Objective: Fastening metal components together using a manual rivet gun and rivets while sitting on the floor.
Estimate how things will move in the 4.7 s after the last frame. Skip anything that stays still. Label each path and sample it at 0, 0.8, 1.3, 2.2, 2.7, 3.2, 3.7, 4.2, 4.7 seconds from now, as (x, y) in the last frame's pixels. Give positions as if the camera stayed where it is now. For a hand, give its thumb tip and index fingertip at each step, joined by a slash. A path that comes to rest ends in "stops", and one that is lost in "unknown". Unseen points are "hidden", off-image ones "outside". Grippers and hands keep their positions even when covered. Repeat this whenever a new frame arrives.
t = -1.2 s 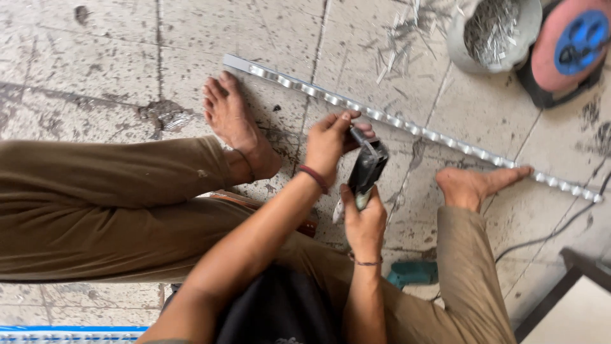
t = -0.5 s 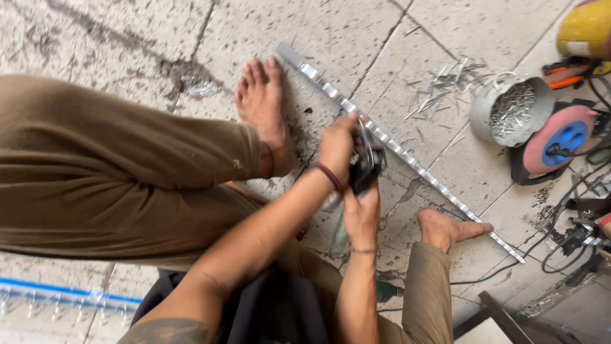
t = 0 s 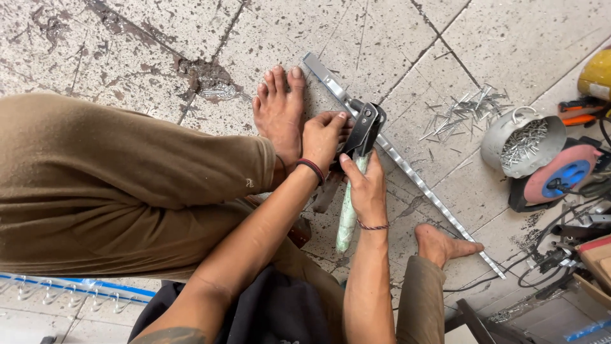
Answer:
black hand rivet gun with pale green handle: (357, 155) (345, 150) (357, 146) (370, 152) (365, 160) (376, 168) (471, 301) (449, 327) (405, 261)
left hand: (343, 115)/(348, 116) (344, 95)/(340, 110) (385, 104)/(363, 122) (393, 115)/(380, 138) (396, 116)/(378, 139) (405, 124)/(396, 148) (431, 177)/(439, 174) (427, 197)/(431, 188) (392, 142)/(400, 136)
right hand: (341, 156)/(349, 149) (323, 179)/(331, 172) (341, 202)/(353, 179) (344, 188)/(347, 184) (345, 202)/(346, 208) (347, 196)/(346, 192) (397, 313)/(406, 294) (450, 343)/(438, 303) (399, 259)/(386, 255)

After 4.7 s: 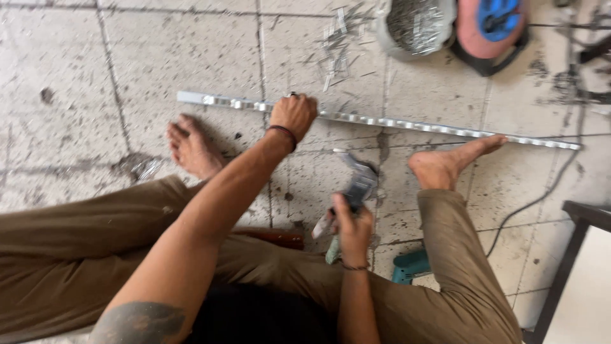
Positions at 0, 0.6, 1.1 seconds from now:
black hand rivet gun with pale green handle: (351, 199) (327, 186) (327, 186)
long metal bar with wavy strip: (380, 121) (319, 91) (322, 128)
left hand: (302, 117)/(304, 109) (242, 85)/(236, 84) (193, 140)/(189, 129)
right hand: (338, 200)/(334, 205) (354, 170)/(348, 168) (426, 144)/(400, 129)

